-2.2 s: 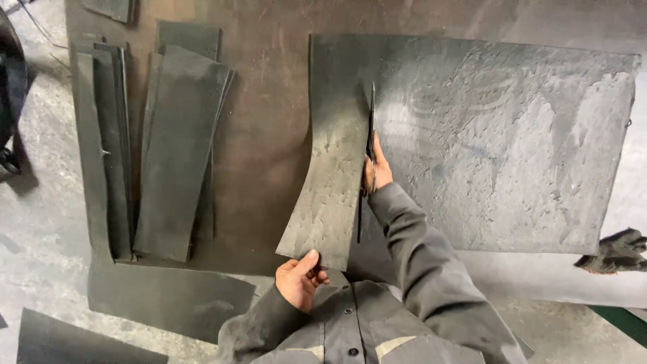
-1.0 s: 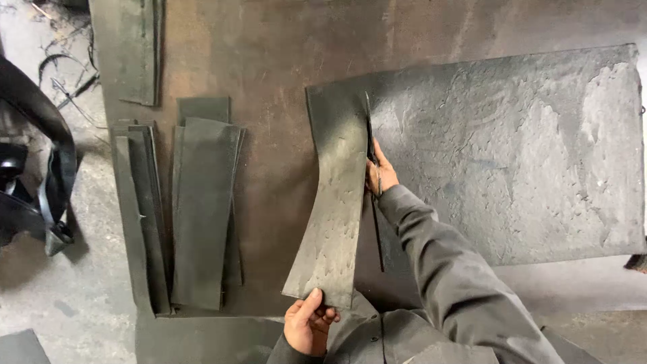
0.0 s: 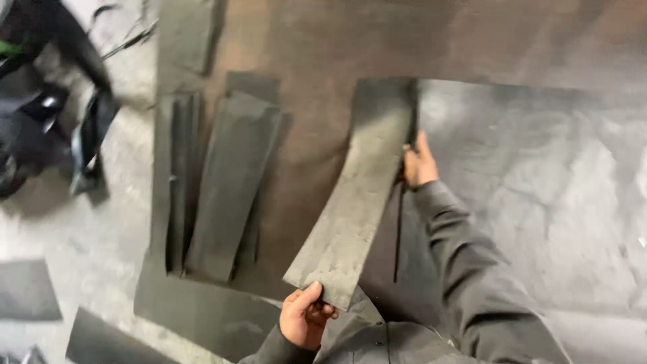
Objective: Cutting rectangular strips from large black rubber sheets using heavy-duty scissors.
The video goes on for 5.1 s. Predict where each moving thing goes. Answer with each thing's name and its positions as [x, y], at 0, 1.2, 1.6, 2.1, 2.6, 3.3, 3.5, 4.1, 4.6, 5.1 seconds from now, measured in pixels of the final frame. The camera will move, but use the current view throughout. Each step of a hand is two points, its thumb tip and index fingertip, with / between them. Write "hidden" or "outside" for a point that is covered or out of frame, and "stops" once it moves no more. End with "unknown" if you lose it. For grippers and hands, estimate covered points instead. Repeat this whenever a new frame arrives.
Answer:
heavy-duty scissors: [412, 131] [403, 219] [418, 269] [415, 292] [445, 310] [430, 303] [426, 299] stops
large black rubber sheet: [536, 197] [536, 197] [536, 197] [536, 197] [536, 197] [526, 235] [520, 228] [501, 222] stops
black rubber strip: [356, 197] [142, 354] [186, 176] [236, 241] [272, 244] stops
left hand: [310, 285]/[313, 304] [245, 295]/[241, 281] [170, 217]/[140, 208] [222, 257]/[227, 256] [293, 263]/[300, 263] [398, 263]/[395, 261] [397, 264]/[401, 266] [399, 264]/[401, 267] [396, 265]/[397, 267] [394, 266]/[393, 269]
right hand: [404, 148]/[416, 129] [394, 230]/[397, 235] [406, 279]/[410, 274] [401, 303]/[409, 290] [436, 321]/[444, 302] [427, 324]/[426, 305] [422, 317]/[422, 299] [419, 315]/[419, 294] stops

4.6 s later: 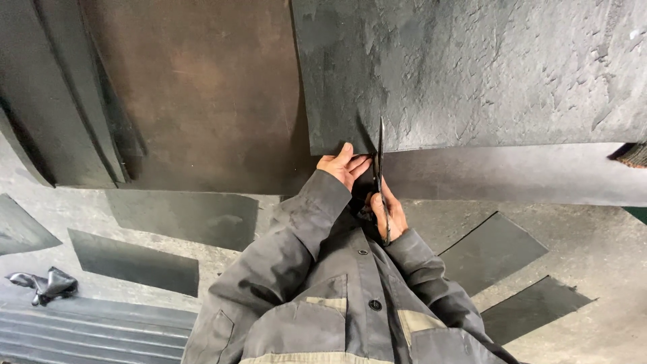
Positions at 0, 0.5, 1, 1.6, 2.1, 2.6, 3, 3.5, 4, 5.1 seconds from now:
heavy-duty scissors: [380, 175] [379, 175] [381, 175] [379, 174] [378, 174] [381, 171] [382, 141] [379, 140] [385, 106] [389, 68]
large black rubber sheet: [475, 59] [474, 58] [473, 58] [474, 56] [477, 51] [480, 38] [480, 31] [494, 11] outside outside
black rubber strip: hidden hidden hidden hidden hidden hidden [339, 59] [337, 41] [343, 39] [347, 23]
right hand: [373, 196]/[376, 172] [373, 196]/[376, 173] [375, 197]/[375, 175] [372, 193]/[374, 175] [369, 191]/[374, 175] [370, 189]/[384, 160] [372, 162]/[383, 133] [370, 158]/[382, 130] [371, 133]/[386, 102] [377, 95]/[391, 63]

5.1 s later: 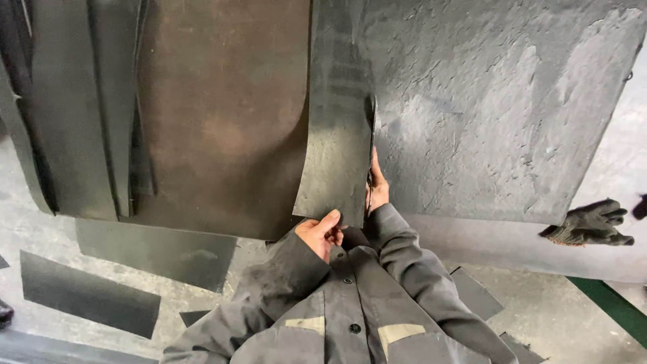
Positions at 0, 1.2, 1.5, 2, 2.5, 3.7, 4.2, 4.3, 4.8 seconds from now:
heavy-duty scissors: [371, 152] [387, 111] [389, 114] [404, 74] [398, 85] [400, 55] [376, 39] [352, 33] [399, 118]
black rubber strip: [339, 116] [350, 106] [351, 102] [358, 102] [354, 107] [346, 113] [322, 124] [298, 137] [286, 142]
left hand: [334, 213]/[338, 226] [331, 208]/[332, 220] [327, 204]/[328, 214] [323, 210]/[322, 222] [317, 209]/[316, 222] [301, 214]/[297, 237] [289, 233]/[296, 241] [280, 237]/[288, 245] [247, 226]/[248, 222]
right hand: [359, 173]/[373, 147] [373, 135]/[387, 110] [378, 139]/[389, 111] [389, 106]/[395, 79] [382, 110]/[396, 87] [385, 80]/[398, 55] [386, 45]/[386, 30] [370, 45]/[372, 33] [409, 124]/[445, 102]

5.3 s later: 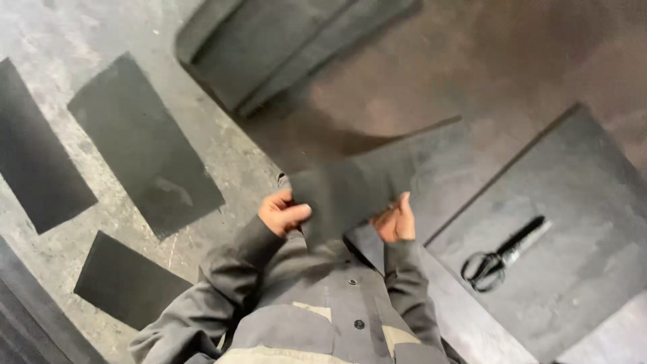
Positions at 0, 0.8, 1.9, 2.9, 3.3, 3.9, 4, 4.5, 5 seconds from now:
black rubber strip: [369, 182] [326, 58] [298, 74] [309, 68] [315, 19] outside stops
bunch of narrow rubber strips: outside outside outside outside outside outside outside outside [338, 75]
left hand: [303, 209]/[308, 196] [241, 149]/[241, 146] [251, 145]/[227, 150] [273, 171]/[281, 184] [261, 152]/[268, 142] outside outside outside [308, 162]/[313, 167]
right hand: [407, 196]/[390, 192] [390, 44]/[405, 50] [339, 90]/[354, 103] [348, 61]/[359, 61] [318, 62]/[352, 19] [338, 185]/[361, 174] [334, 187]/[358, 176] [331, 174]/[362, 173] [373, 58]/[380, 57]

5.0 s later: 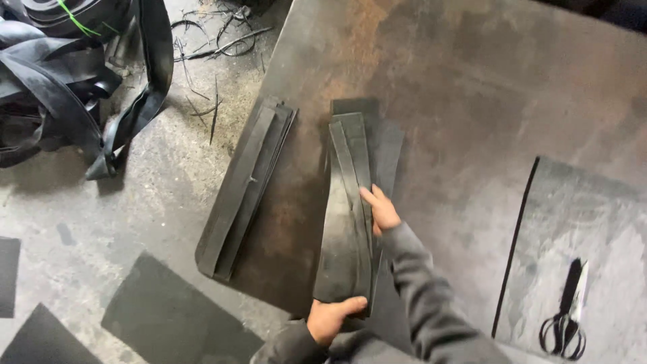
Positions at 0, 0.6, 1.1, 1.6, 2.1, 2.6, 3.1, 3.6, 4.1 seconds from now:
heavy-duty scissors: [570, 308] [570, 308] [570, 308] [570, 308] [570, 308] [570, 308] [570, 308] [570, 308] [438, 249]
large black rubber sheet: [584, 263] [584, 263] [584, 263] [584, 263] [584, 263] [584, 263] [584, 263] [584, 263] [535, 259]
stack of wide rubber strips: [364, 207] [364, 207] [365, 192] [358, 50] [423, 16] stops
bunch of narrow rubber strips: [347, 217] [339, 200] [350, 188] [348, 34] [413, 10] stops
left hand: [359, 299]/[362, 300] [306, 283]/[286, 275] unknown
right hand: [363, 192]/[364, 184] [356, 234]/[391, 217] [365, 222]/[386, 221] [380, 86]/[396, 71] [420, 220]/[434, 210] [435, 280]/[449, 274] [422, 332]/[436, 329] [475, 318]/[502, 319] [456, 284]/[482, 275]

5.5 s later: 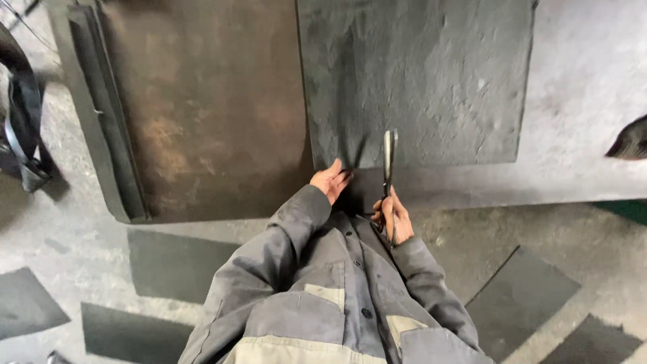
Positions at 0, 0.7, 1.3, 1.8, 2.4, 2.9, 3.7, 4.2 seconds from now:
heavy-duty scissors: [388, 187] [369, 183] [369, 173] [367, 172] [360, 177] [359, 183] [357, 159] [355, 162]
large black rubber sheet: [417, 71] [415, 96] [414, 96] [415, 98] [416, 96] [413, 98] [409, 92] [405, 81]
left hand: [335, 161]/[340, 166] [346, 160]/[348, 163] [341, 161]/[347, 167] [342, 162]/[347, 167] [341, 164]/[346, 169] [342, 165]/[345, 171] [339, 176]/[341, 186] [334, 171]/[338, 183]
right hand: [391, 199]/[391, 185] [363, 210]/[364, 193] [364, 204]/[364, 188] [361, 203]/[363, 187] [355, 202]/[362, 184] [354, 203]/[363, 186] [354, 188]/[365, 163] [354, 187]/[364, 163]

